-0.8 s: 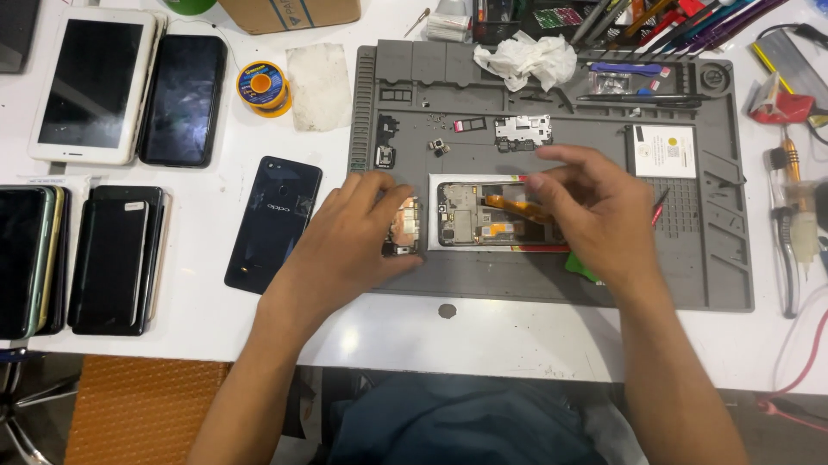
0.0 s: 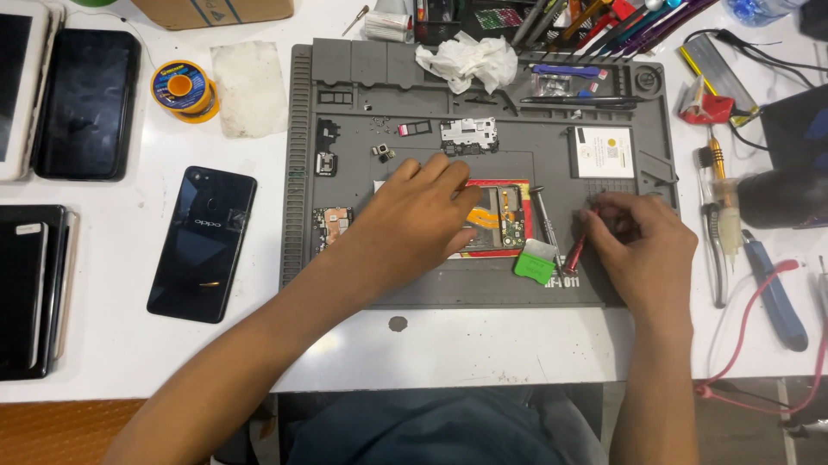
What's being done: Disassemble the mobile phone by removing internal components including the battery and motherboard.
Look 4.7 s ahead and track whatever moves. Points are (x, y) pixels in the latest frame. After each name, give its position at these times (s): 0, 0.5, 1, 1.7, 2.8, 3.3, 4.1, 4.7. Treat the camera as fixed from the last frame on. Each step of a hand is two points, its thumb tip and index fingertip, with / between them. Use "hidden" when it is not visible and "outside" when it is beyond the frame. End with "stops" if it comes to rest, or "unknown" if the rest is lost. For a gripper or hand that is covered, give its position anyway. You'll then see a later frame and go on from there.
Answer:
red precision screwdriver: (577, 248) (610, 219) (614, 216) (609, 213) stops
left hand: (469, 235)/(465, 204) (454, 217)/(466, 207) (463, 207)/(482, 207) (479, 204)/(495, 205) (470, 224)/(489, 190) stops
right hand: (585, 217)/(593, 205) (599, 212)/(602, 195) (604, 214)/(596, 198) (601, 215)/(594, 197) (541, 246)/(514, 225) (556, 240)/(514, 226) (557, 239)/(512, 226) (555, 245)/(510, 232)

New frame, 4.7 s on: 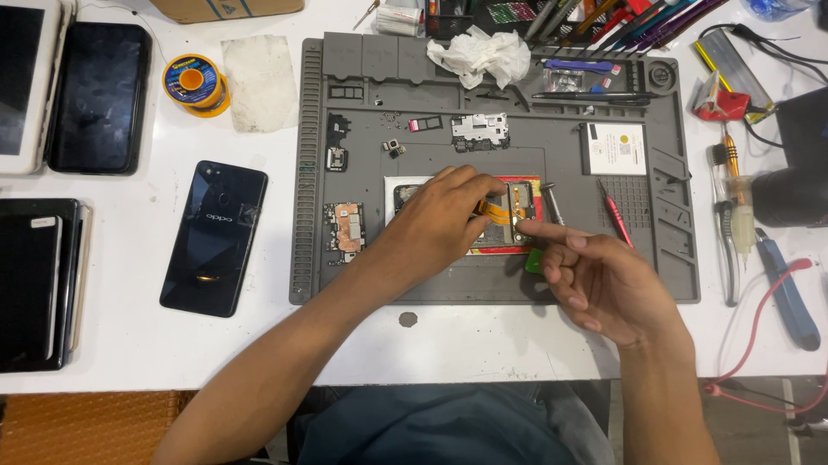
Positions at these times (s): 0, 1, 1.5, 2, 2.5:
left hand: (486, 220)/(501, 193) (485, 216)/(506, 193) (496, 224)/(502, 232) (494, 230)/(516, 218) (521, 219)/(512, 217)
right hand: (568, 243)/(522, 230) (609, 227)/(602, 201) (623, 241)/(632, 221) (533, 225)/(544, 213) (535, 220)/(542, 210)

